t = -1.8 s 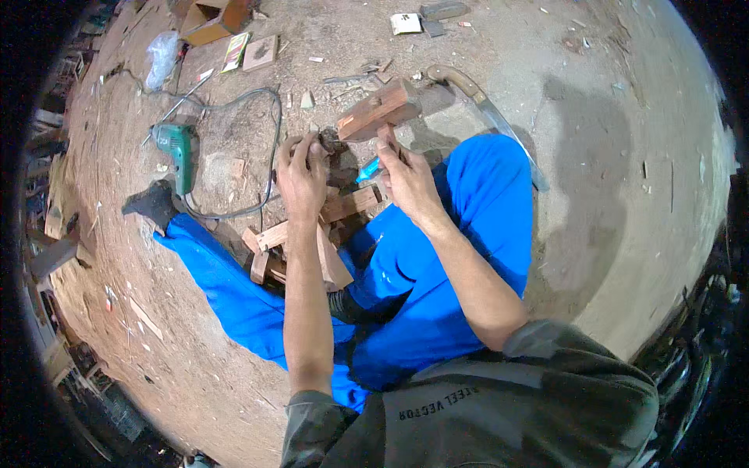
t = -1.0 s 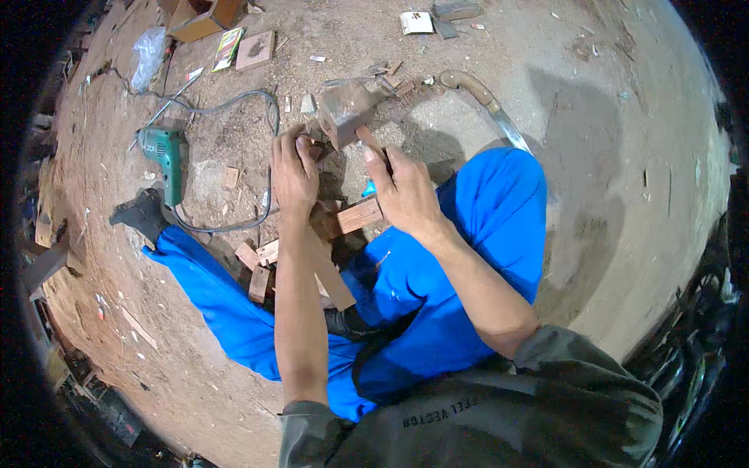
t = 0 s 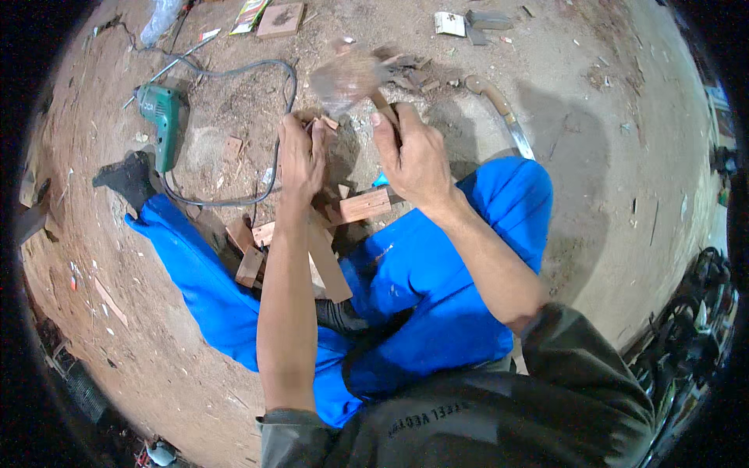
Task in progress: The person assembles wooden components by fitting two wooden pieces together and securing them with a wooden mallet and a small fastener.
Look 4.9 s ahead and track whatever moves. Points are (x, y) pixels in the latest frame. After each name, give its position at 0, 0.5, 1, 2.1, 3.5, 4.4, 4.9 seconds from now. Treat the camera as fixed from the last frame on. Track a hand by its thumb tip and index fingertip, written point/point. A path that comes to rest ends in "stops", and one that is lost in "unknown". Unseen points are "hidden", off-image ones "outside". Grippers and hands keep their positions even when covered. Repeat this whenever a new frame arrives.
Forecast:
wooden mallet: (351, 82) (340, 96) (350, 90) (403, 59) (398, 142) (375, 101) (357, 99)
small wooden block assembly: (322, 128) (321, 128) (327, 126) (329, 132) (356, 150) (343, 132) (343, 137)
left hand: (319, 122)/(311, 116) (321, 122)/(310, 114) (321, 122)/(314, 115) (340, 143)/(320, 113) (359, 158)/(343, 136) (338, 131)/(334, 123) (337, 123)/(330, 120)
right hand: (374, 123)/(390, 126) (367, 136)/(384, 139) (372, 134)/(386, 137) (408, 110)/(411, 133) (421, 183)/(422, 182) (401, 138)/(413, 151) (387, 124)/(399, 136)

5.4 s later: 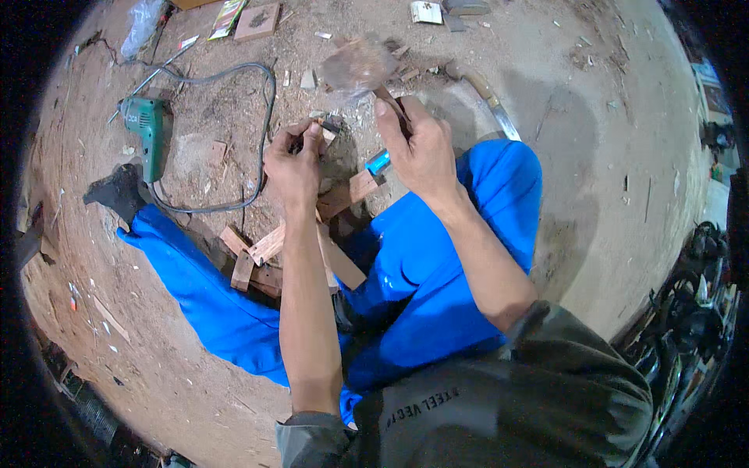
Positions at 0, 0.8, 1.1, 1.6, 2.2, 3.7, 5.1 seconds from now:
wooden mallet: (360, 70) (312, 91) (334, 77) (340, 77) (360, 73) (422, 83) (381, 83)
small wooden block assembly: (323, 135) (312, 138) (323, 137) (309, 136) (313, 160) (322, 146) (341, 141)
left hand: (313, 128)/(308, 125) (306, 127)/(304, 128) (311, 124)/(308, 127) (303, 122)/(303, 126) (311, 150)/(302, 144) (326, 160)/(313, 135) (346, 149)/(328, 119)
right hand: (376, 112)/(389, 124) (358, 121)/(374, 127) (357, 125)/(374, 135) (360, 123)/(374, 137) (377, 120)/(388, 135) (423, 113)/(407, 137) (401, 124)/(414, 137)

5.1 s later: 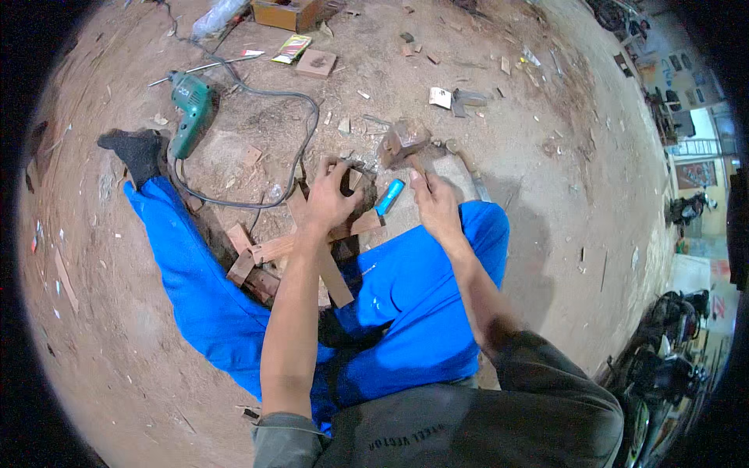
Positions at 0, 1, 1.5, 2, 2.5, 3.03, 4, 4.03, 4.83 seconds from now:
wooden mallet: (404, 143) (398, 134) (388, 140) (385, 139) (384, 144) (405, 138) (391, 138) stops
small wooden block assembly: (357, 183) (344, 166) (346, 167) (353, 171) (352, 172) (353, 172) (349, 173) stops
left hand: (359, 190)/(352, 162) (356, 174)/(347, 160) (341, 171)/(345, 154) (354, 176)/(355, 156) (359, 178)/(352, 159) (358, 178)/(355, 161) (359, 179)/(353, 162) (357, 179)/(351, 163) (352, 174)/(353, 158)
right hand: (413, 175)/(417, 190) (404, 167)/(407, 176) (398, 172)/(406, 189) (396, 171)/(402, 189) (399, 177)/(407, 185) (408, 172)/(411, 183) (399, 172)/(405, 184) (401, 171)/(406, 183) (395, 173)/(398, 184)

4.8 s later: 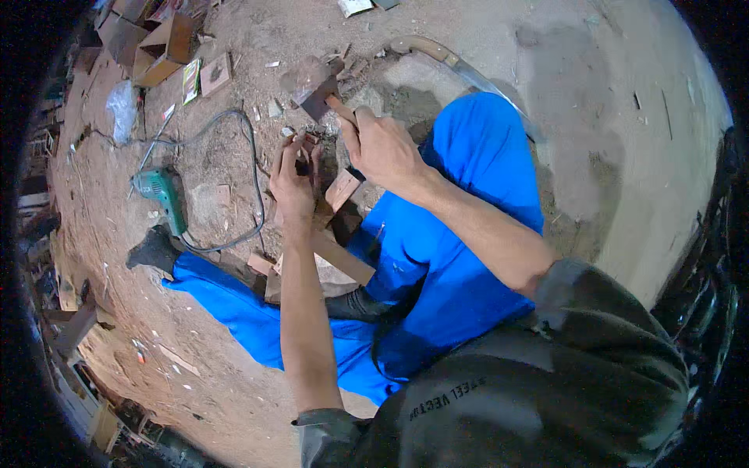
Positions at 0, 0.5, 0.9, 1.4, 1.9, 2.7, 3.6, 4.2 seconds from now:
wooden mallet: (315, 88) (324, 87) (338, 82) (303, 119) (325, 107) (322, 82) (311, 107) (316, 104)
small wooden block assembly: (307, 151) (304, 149) (291, 161) (299, 165) (297, 168) (302, 156) stops
left hand: (312, 146)/(300, 133) (314, 148)/(300, 135) (300, 164)/(281, 146) (318, 168)/(285, 158) (310, 168)/(277, 161) (312, 161)/(285, 152) (319, 163)/(289, 154) (316, 158)/(282, 148)
right hand: (342, 124)/(358, 128) (345, 121)/(360, 130) (347, 115)/(357, 131) (346, 153)/(362, 147) (352, 138)/(371, 147) (339, 128)/(348, 123) (347, 133)/(363, 130) (349, 132)/(371, 141)

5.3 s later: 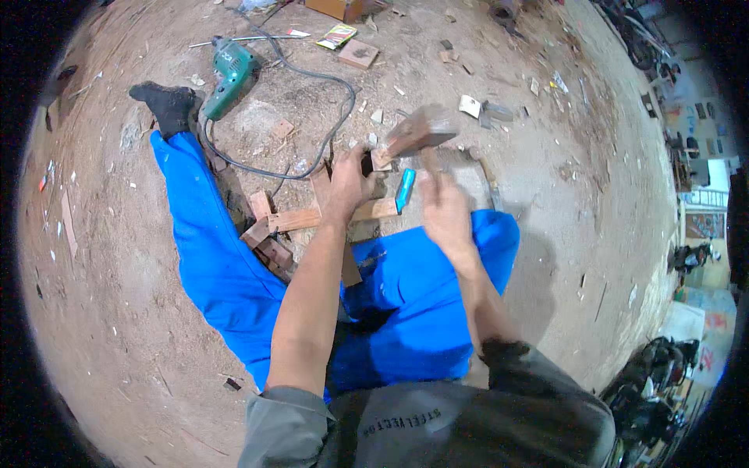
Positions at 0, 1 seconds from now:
wooden mallet: (419, 135) (658, 103)
right hand: (425, 177)/(426, 179) (580, 149)/(550, 140)

